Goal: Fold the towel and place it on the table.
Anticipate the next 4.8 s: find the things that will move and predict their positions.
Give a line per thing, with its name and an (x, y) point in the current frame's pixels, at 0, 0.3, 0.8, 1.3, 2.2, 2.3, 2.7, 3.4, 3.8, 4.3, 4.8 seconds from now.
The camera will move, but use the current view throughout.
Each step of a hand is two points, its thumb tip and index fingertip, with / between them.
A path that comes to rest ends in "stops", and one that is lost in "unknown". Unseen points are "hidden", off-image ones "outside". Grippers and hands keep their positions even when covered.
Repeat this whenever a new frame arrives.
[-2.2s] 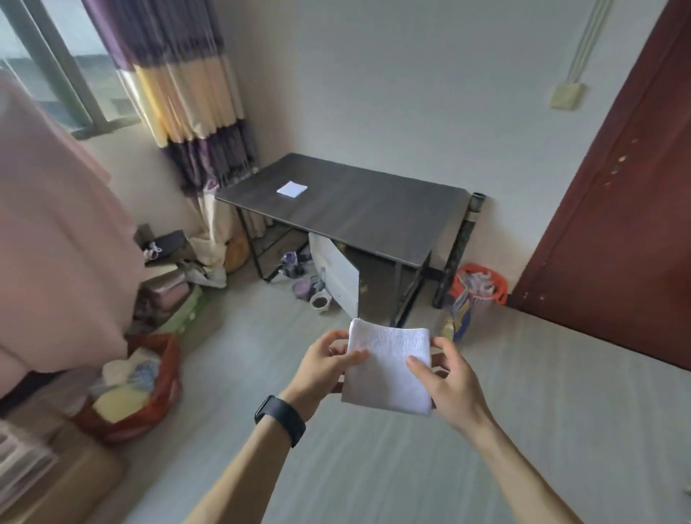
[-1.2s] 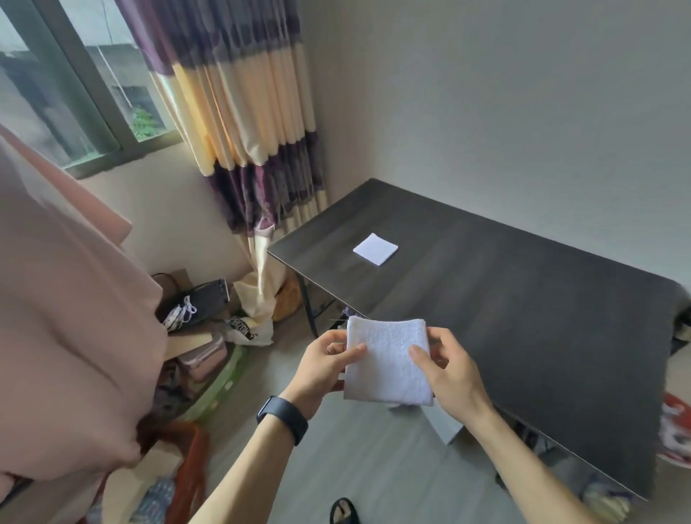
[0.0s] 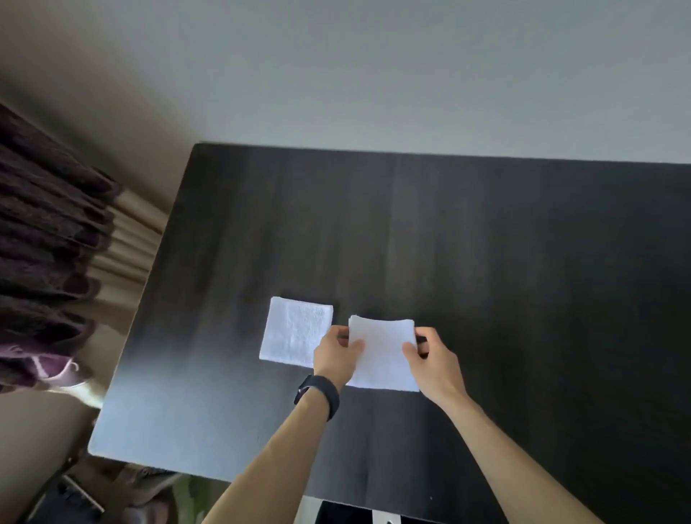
white towel: (382, 353) (378, 341) (378, 340) (393, 331) (393, 331) hidden hidden hidden hidden hidden hidden
left hand: (360, 339)/(354, 332) (355, 327)/(350, 322) (368, 339)/(357, 306) (369, 349)/(361, 311) outside unknown
right hand: (408, 341)/(412, 333) (402, 333)/(409, 325) (404, 331)/(415, 315) (393, 341)/(406, 314) outside unknown

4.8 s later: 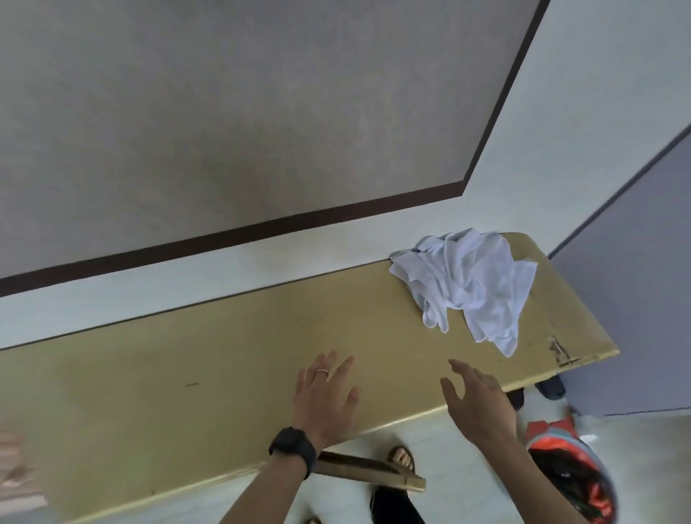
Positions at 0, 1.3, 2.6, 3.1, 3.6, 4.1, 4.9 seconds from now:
white towel with small tag: (425, 290) (421, 267) (274, 287) (299, 408) (297, 392) (299, 387) (297, 385)
left hand: (355, 385)/(351, 351) (416, 253)/(400, 229) (203, 306)/(205, 305) (251, 495)/(253, 478) (243, 382)/(242, 379) (241, 370)/(244, 368) (242, 359)/(244, 362)
right hand: (445, 379)/(451, 360) (428, 224)/(419, 223) (339, 284)/(336, 281) (360, 440)/(358, 443) (342, 355)/(342, 353) (342, 346)/(338, 347) (344, 350)/(343, 350)

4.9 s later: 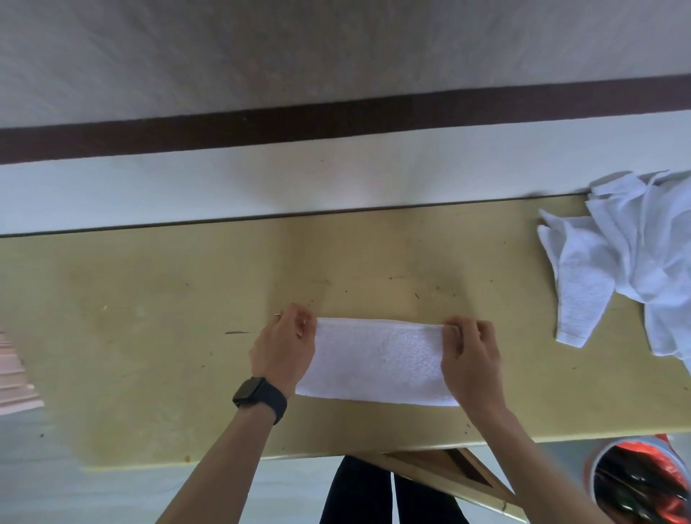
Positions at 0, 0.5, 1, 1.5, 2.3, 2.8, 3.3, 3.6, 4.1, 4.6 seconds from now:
white towel with small tag: (377, 362) (376, 364) (375, 361) (374, 360) (372, 321) (378, 364) (374, 360) (370, 340) (369, 334) (371, 332)
left hand: (308, 316)/(309, 318) (348, 323)/(350, 329) (349, 314)/(350, 317) (341, 317)/(339, 312) (348, 392)/(348, 377) (340, 443)/(360, 439) (358, 415)/(353, 410) (345, 320)/(340, 322) (343, 296)/(337, 298) (343, 298)/(324, 294)
right hand: (453, 330)/(450, 327) (405, 330)/(403, 329) (406, 329)/(405, 327) (425, 336)/(424, 330) (400, 366)/(394, 342) (407, 448)/(406, 430) (408, 417)/(405, 411) (396, 315)/(396, 317) (405, 300)/(402, 305) (409, 298)/(416, 301)

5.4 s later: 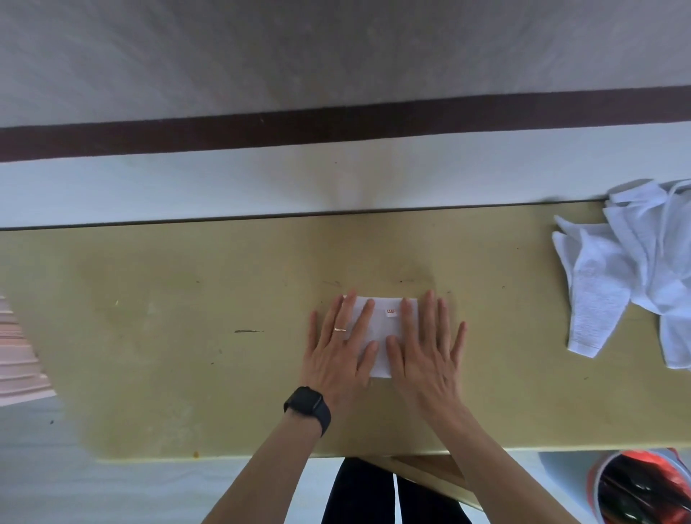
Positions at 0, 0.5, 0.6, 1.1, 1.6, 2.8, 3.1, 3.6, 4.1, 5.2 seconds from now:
left hand: (373, 341)/(365, 301) (355, 318)/(340, 318) (356, 320)/(341, 319) (363, 320)/(351, 306) unknown
right hand: (395, 338)/(413, 299) (399, 314)/(418, 317) (399, 315)/(412, 317) (413, 320)/(411, 312) unknown

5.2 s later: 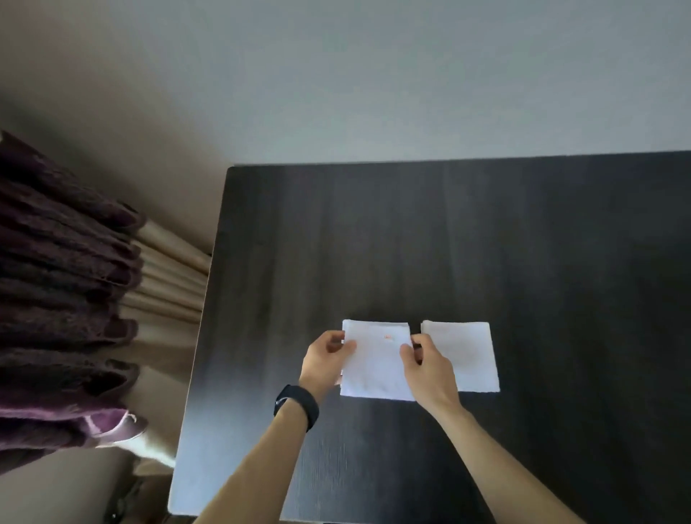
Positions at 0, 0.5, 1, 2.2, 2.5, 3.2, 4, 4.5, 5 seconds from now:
left hand: (353, 341)/(351, 339) (349, 335)/(343, 333) (368, 361)/(357, 322) unknown
right hand: (405, 342)/(407, 340) (400, 335)/(408, 337) (389, 348)/(402, 322) unknown

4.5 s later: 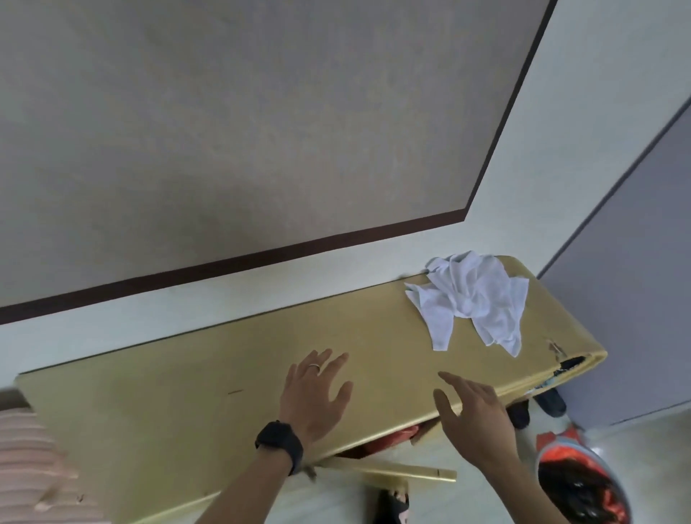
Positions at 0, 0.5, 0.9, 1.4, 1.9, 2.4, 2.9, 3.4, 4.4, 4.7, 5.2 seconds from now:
white towel with small tag: (433, 313) (433, 313) (425, 303) (358, 329) (319, 318) (302, 317) (292, 305) (319, 400) (318, 387) stops
left hand: (350, 379)/(346, 348) (353, 345)/(346, 328) (353, 353)/(344, 331) (352, 288)/(353, 292) (267, 291)/(266, 291) (233, 304)/(235, 293) (231, 317)/(234, 313) (270, 457)/(273, 449) (265, 370)/(265, 369) (267, 372)/(267, 371) (264, 387)/(268, 383)
right hand: (436, 392)/(439, 372) (410, 309)/(415, 300) (415, 305)/(416, 308) (367, 295)/(365, 298) (367, 312)/(358, 312) (350, 288)/(342, 287) (348, 306)/(343, 301) (369, 424)/(366, 425) (355, 348)/(353, 350) (354, 348)/(354, 351) (335, 384)/(338, 378)

